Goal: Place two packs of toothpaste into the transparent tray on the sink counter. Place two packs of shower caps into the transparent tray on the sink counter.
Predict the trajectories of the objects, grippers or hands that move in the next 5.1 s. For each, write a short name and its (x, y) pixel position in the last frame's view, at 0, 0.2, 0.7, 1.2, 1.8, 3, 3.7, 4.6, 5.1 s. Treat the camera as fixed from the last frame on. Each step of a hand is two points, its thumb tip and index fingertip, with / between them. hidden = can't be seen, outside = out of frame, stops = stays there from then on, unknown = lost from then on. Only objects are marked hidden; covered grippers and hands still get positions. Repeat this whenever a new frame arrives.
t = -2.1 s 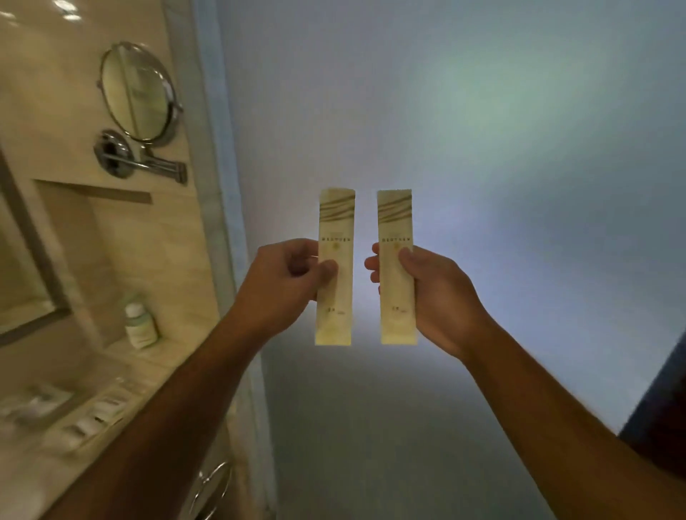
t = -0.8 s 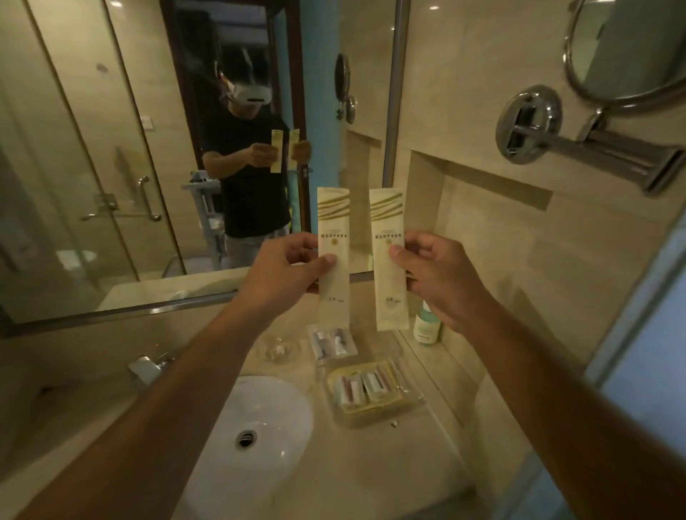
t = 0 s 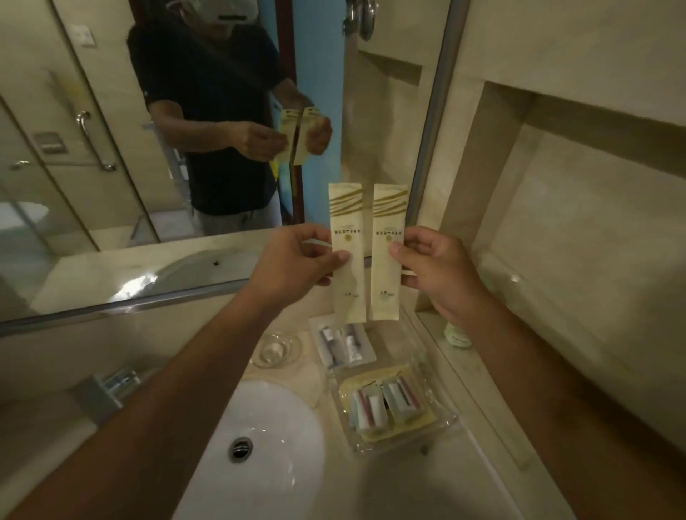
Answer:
yellow striped sachet: (347, 253) (356, 272) (360, 322) (370, 332) (374, 333) (374, 333) (374, 333) hidden hidden
yellow striped sachet: (387, 252) (389, 270) (390, 324) (385, 327) (387, 329) (385, 325) (385, 325) hidden hidden
left hand: (345, 253)/(338, 248) (354, 271)/(349, 267) (360, 316)/(356, 315) (370, 326)/(366, 325) (375, 327)/(363, 309) (373, 332)/(364, 322) (422, 292)/(413, 279) unknown
right hand: (390, 246)/(386, 239) (391, 263)/(387, 260) (393, 316)/(387, 316) (387, 318)/(385, 318) (388, 317)/(390, 318) (381, 321)/(379, 314) (445, 291)/(448, 283) unknown

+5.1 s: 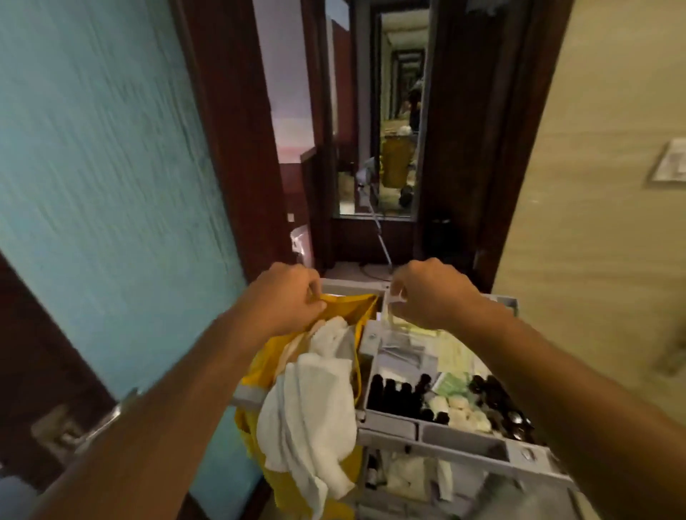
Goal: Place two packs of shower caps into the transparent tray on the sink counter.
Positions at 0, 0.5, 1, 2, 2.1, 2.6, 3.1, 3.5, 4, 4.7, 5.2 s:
long white packet: hidden hidden (465, 330) (481, 338) (475, 331) (449, 316) (435, 303) (426, 262) (345, 204) outside hidden
long white packet: hidden hidden (490, 353) (490, 353) (490, 353) (484, 347) (481, 332) (456, 272) (373, 209) outside hidden
left hand: (325, 305)/(319, 301) (430, 289)/(427, 284) (450, 324)/(451, 323) (481, 344)/(473, 343) (477, 336)/(468, 336) (457, 311)/(465, 320) (437, 300)/(445, 306) (426, 260)/(430, 260) (343, 209)/(345, 206) outside unknown
right hand: (388, 307)/(394, 299) (495, 300)/(497, 296) (495, 342)/(493, 339) (503, 331)/(503, 329) (501, 333)/(500, 330) (490, 339)/(491, 337) (475, 319)/(480, 323) (458, 263)/(452, 266) (374, 203)/(368, 199) outside unknown

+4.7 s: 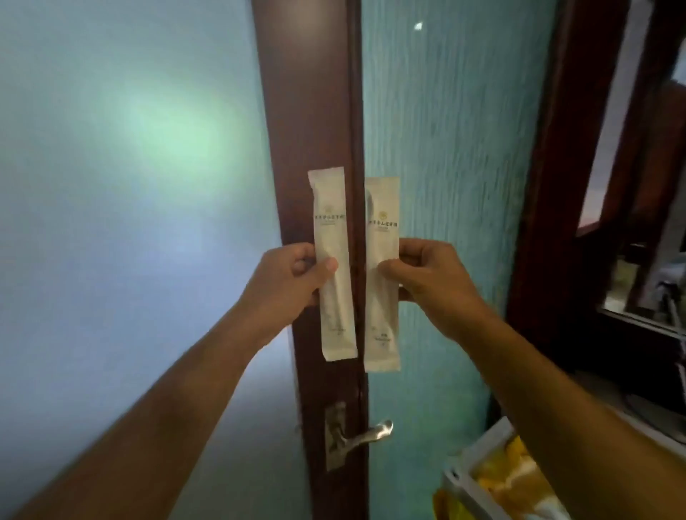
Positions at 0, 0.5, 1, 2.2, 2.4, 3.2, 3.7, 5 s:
long white packet: (333, 264) outside hidden hidden hidden hidden hidden hidden
long white packet: (382, 273) outside hidden hidden hidden hidden hidden hidden
left hand: (331, 259)/(338, 258) outside unknown
right hand: (379, 263)/(370, 248) outside unknown

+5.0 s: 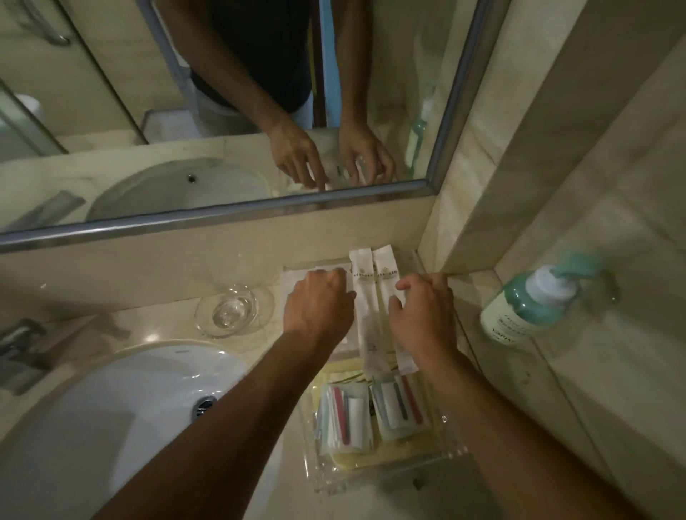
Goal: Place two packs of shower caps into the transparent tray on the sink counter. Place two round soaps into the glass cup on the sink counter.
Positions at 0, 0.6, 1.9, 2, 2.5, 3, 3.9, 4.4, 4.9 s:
left hand: (352, 286)/(341, 284) (298, 244)/(285, 222) unknown
right hand: (393, 294)/(399, 280) (426, 277)/(431, 269) unknown

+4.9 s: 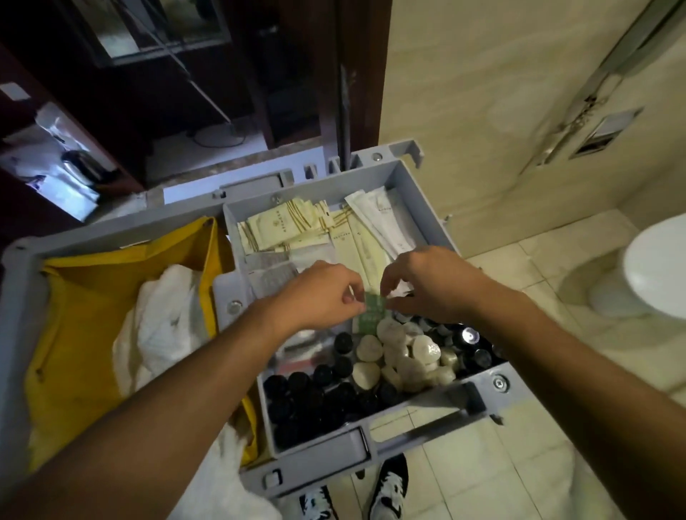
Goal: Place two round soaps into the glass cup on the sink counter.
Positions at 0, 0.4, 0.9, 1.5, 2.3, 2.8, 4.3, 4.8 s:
small round wrapped soap: (369, 348) (372, 348) (362, 312) (346, 252) (218, 125) hidden hidden hidden
small round wrapped soap: (390, 331) (390, 331) (384, 329) (378, 225) (297, 107) hidden hidden hidden
left hand: (366, 306)/(361, 302) (377, 355)/(364, 340) (387, 357)/(367, 335) (341, 258)/(358, 237) (190, 149)/(223, 80) unknown
right hand: (384, 304)/(382, 294) (391, 336)/(397, 315) (375, 326)/(380, 312) (372, 252)/(366, 216) (272, 146)/(269, 101) unknown

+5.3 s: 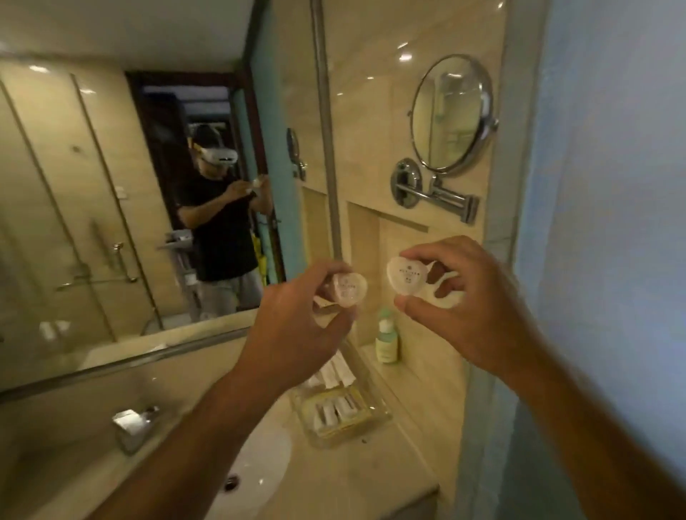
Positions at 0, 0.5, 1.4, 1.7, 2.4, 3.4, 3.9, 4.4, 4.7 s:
small round wrapped soap: (347, 288) (220, 278) (215, 338) (230, 372) (240, 387) (236, 384) (236, 384) hidden hidden
small round wrapped soap: (406, 274) (266, 270) (243, 335) (254, 370) (251, 384) (248, 379) (248, 379) hidden hidden
left hand: (360, 314)/(354, 274) (237, 298)/(224, 267) (224, 350)/(218, 338) (234, 380)/(230, 371) (242, 394)/(239, 384) (201, 329)/(200, 324) (85, 303)/(79, 298) outside unknown
right hand: (394, 304)/(400, 257) (270, 293)/(268, 263) (244, 348)/(244, 336) (254, 375)/(254, 370) (255, 386)/(253, 382) (212, 320)/(211, 313) (130, 293)/(127, 286) outside unknown

